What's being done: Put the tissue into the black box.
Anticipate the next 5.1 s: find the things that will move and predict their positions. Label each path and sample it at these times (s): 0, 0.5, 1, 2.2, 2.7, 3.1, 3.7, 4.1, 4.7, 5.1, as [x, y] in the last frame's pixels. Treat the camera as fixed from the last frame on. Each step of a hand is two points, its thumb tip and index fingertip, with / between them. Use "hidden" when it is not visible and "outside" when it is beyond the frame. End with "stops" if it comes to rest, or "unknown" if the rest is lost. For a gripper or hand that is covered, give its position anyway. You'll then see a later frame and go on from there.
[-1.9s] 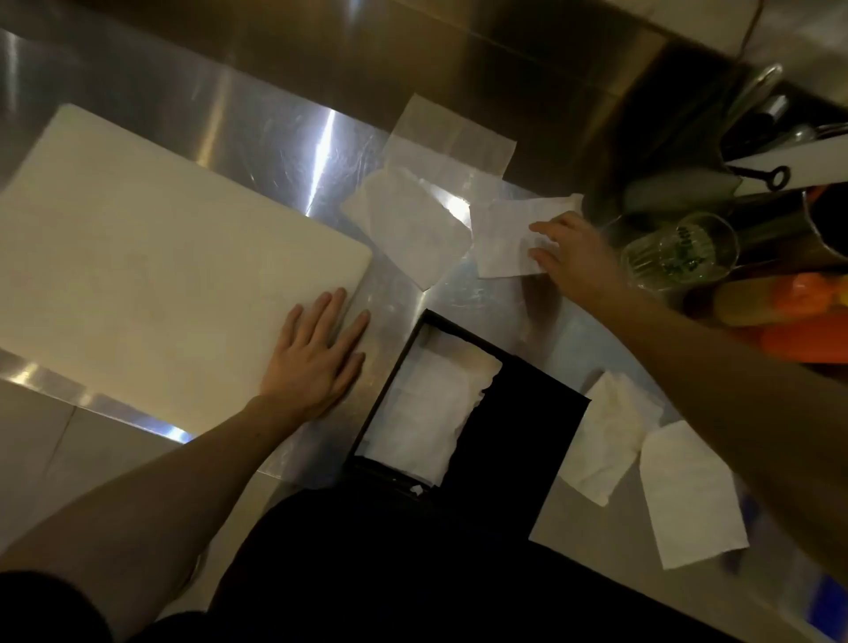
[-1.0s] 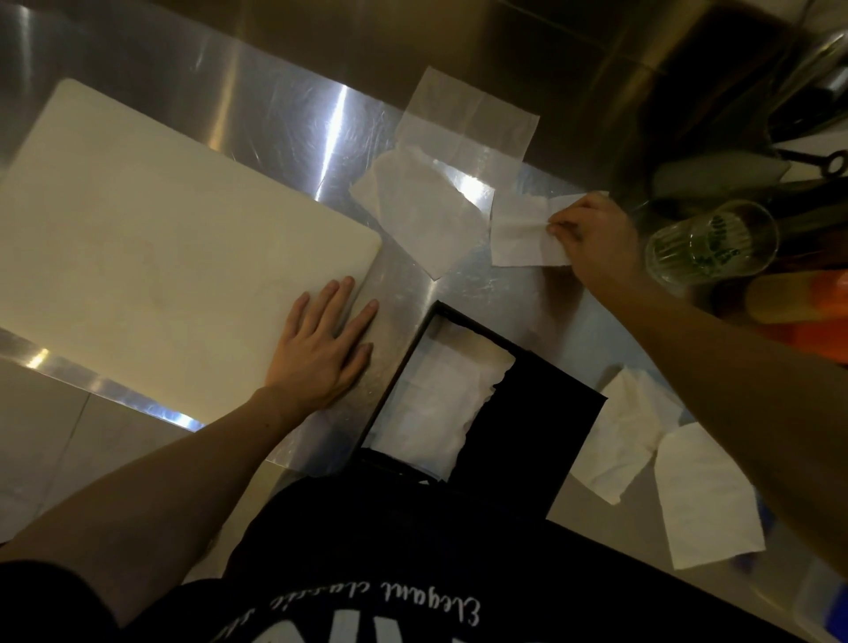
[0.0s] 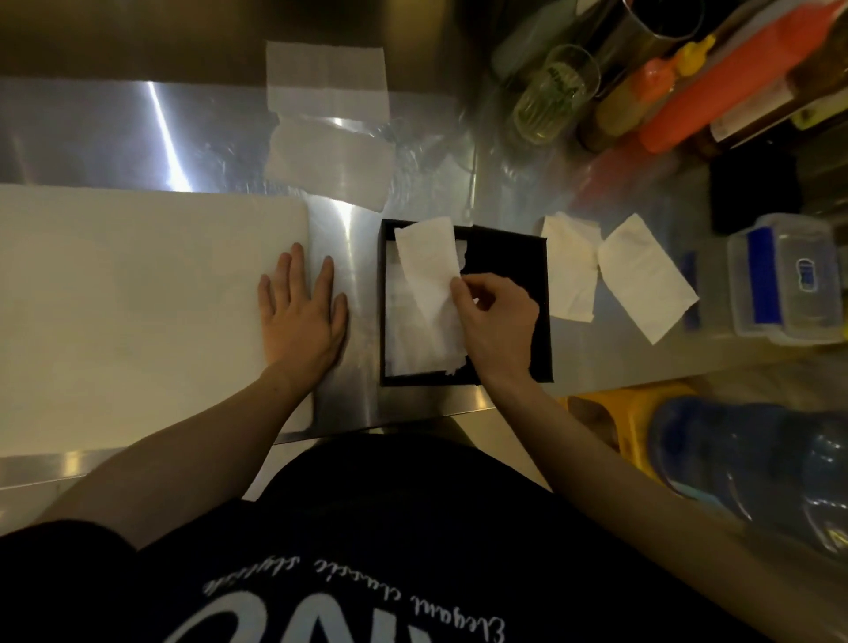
white tissue: [432, 276] [408, 294] [423, 321] [425, 322] [423, 308] [419, 303] [424, 309] stops
white tissue: [331, 162] [331, 162] [331, 162] [331, 162] [331, 162] [331, 162] [331, 162] [331, 162] [338, 163] [412, 162]
right hand: [458, 279]/[458, 279] [419, 309]/[433, 299] [420, 280]/[405, 252] [407, 291]/[388, 271] [429, 242]/[430, 250] [408, 326]/[402, 286] [376, 207]/[377, 188] [340, 156]/[343, 146] [351, 145]/[354, 153] [429, 181]/[428, 185]

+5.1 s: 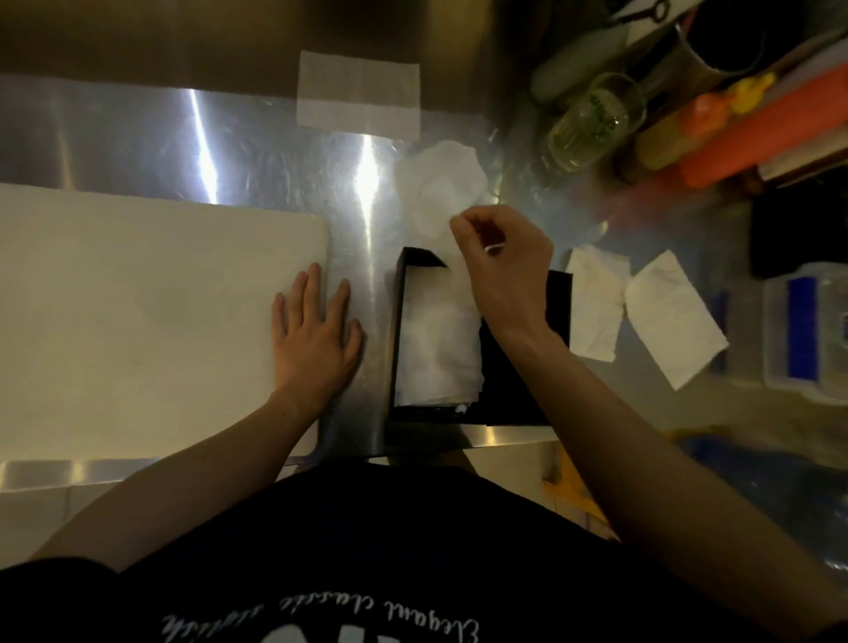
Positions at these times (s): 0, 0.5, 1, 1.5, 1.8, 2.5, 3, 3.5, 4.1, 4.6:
white tissue: [444, 199] [449, 326] [442, 334] [440, 340] [440, 340] [440, 340] [440, 340] [440, 340] hidden hidden
white tissue: [359, 97] [359, 97] [359, 97] [359, 97] [359, 97] [349, 95] [357, 123] [441, 256] [439, 332] [444, 329]
right hand: [460, 218]/[459, 223] [445, 340]/[459, 329] [416, 338]/[429, 297] [418, 313]/[434, 273] [414, 205]/[412, 180] [370, 102]/[372, 104] [377, 108]/[378, 110] [474, 267]/[471, 265] [433, 341]/[446, 323] [406, 347]/[425, 304]

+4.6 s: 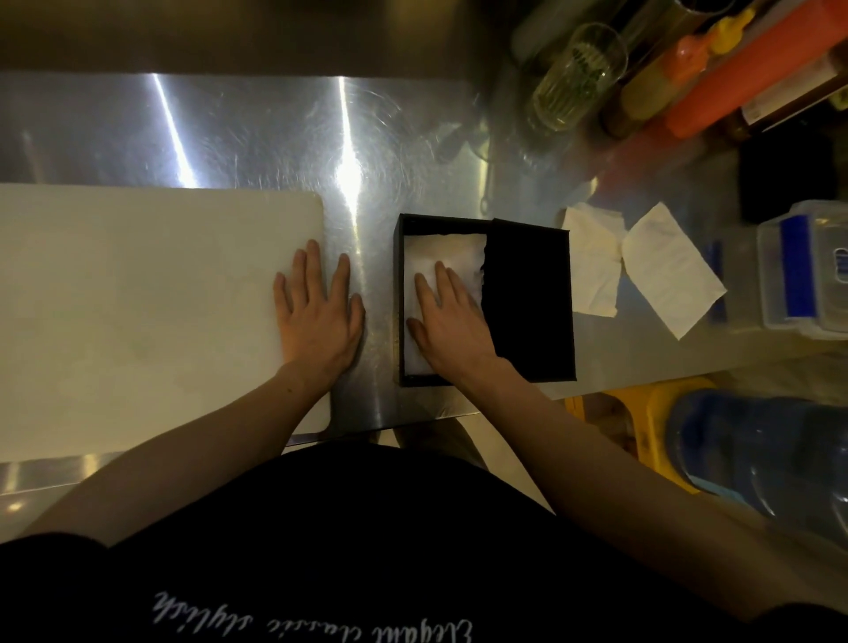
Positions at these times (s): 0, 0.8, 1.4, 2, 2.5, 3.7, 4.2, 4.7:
white tissue: [595, 259] [595, 259] [595, 259] [595, 259] [631, 255] [566, 259] [497, 288] [486, 284]
black box: [485, 300] [485, 300] [485, 301] [532, 293] stops
left hand: [353, 296]/[337, 258] [372, 292]/[352, 260] [399, 268]/[408, 267] [461, 270]/[471, 259] [431, 287]/[408, 254] [432, 307]/[413, 266] stops
right hand: [410, 316]/[424, 271] [602, 281]/[614, 264] [597, 271]/[603, 259] [624, 271]/[634, 261] [625, 263]/[629, 259] [590, 260]/[582, 261] [499, 294]/[506, 270] [453, 324]/[464, 270]

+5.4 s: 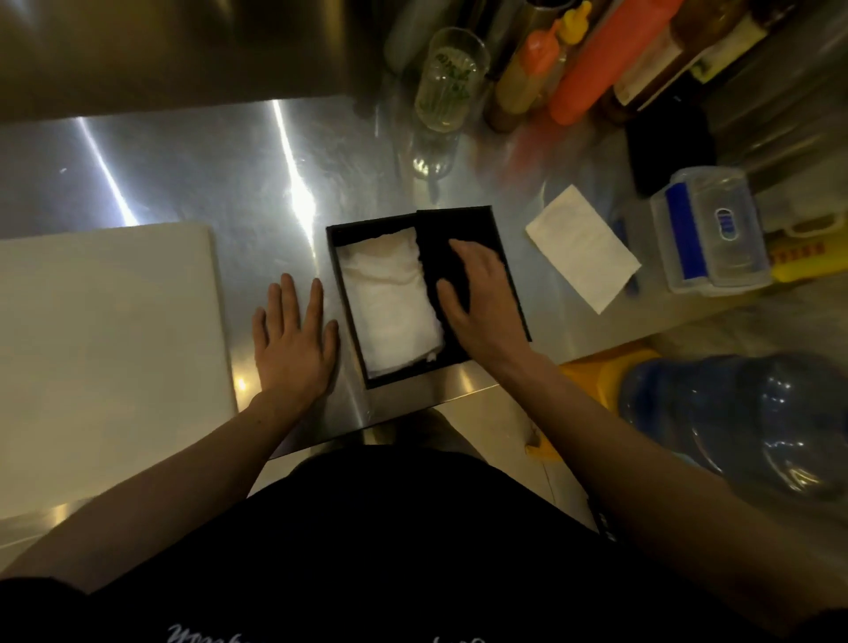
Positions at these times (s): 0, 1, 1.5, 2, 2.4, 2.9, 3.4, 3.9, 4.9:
white tissue: [583, 248] [559, 249] [499, 243] [372, 293] [367, 293] [377, 297] [388, 298] stops
left hand: [328, 324]/[308, 286] [324, 341]/[298, 294] [334, 322]/[311, 286] [327, 329]/[308, 292] stops
right hand: [442, 284]/[454, 245] [586, 242]/[583, 245] [510, 232]/[509, 221] [393, 286]/[404, 271] [340, 289]/[347, 242] [345, 294]/[342, 254] [355, 315]/[351, 271] [356, 339]/[349, 267] [351, 324]/[343, 263]

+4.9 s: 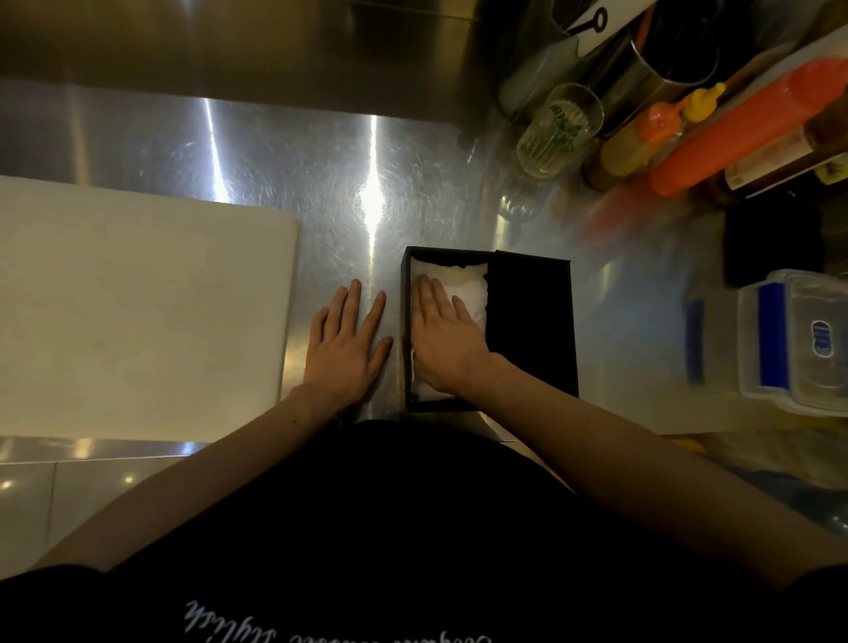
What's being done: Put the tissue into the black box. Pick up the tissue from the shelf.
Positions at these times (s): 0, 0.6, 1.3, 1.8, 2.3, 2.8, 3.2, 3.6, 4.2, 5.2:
left hand: [384, 338]/[374, 296] [384, 339]/[374, 295] [354, 315]/[342, 281] [112, 629]/[58, 566] unknown
right hand: [407, 342]/[416, 283] [418, 338]/[426, 283] [407, 298]/[403, 257] [177, 527]/[89, 470] unknown

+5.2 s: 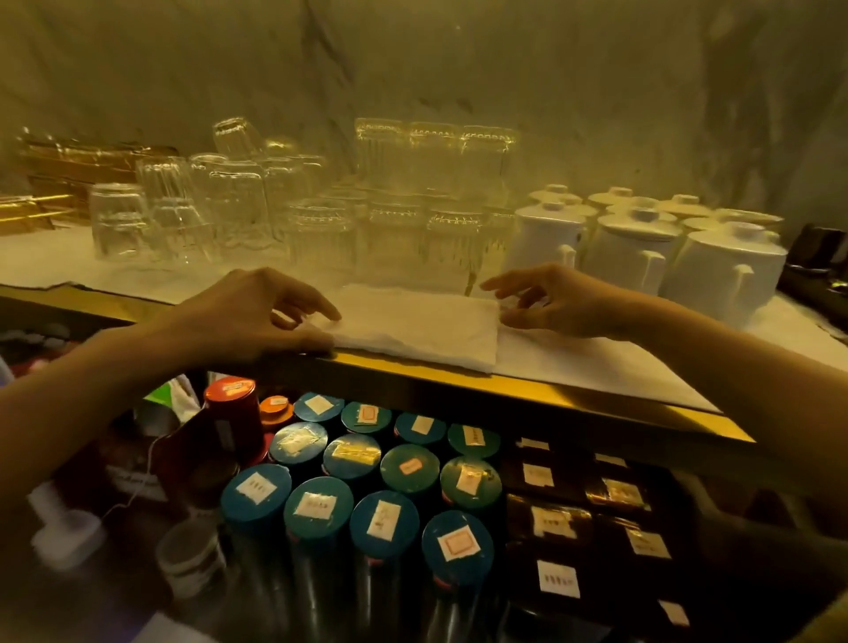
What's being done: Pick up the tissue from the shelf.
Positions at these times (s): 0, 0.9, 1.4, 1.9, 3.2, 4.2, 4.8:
white tissue: [408, 325] [407, 321] [377, 310] [149, 323] hidden hidden hidden
left hand: [345, 341]/[345, 321] [316, 308]/[329, 291] [258, 292]/[267, 271] outside unknown
right hand: [502, 316]/[478, 288] [490, 302]/[477, 293] [466, 286]/[456, 278] [258, 287]/[249, 285] unknown

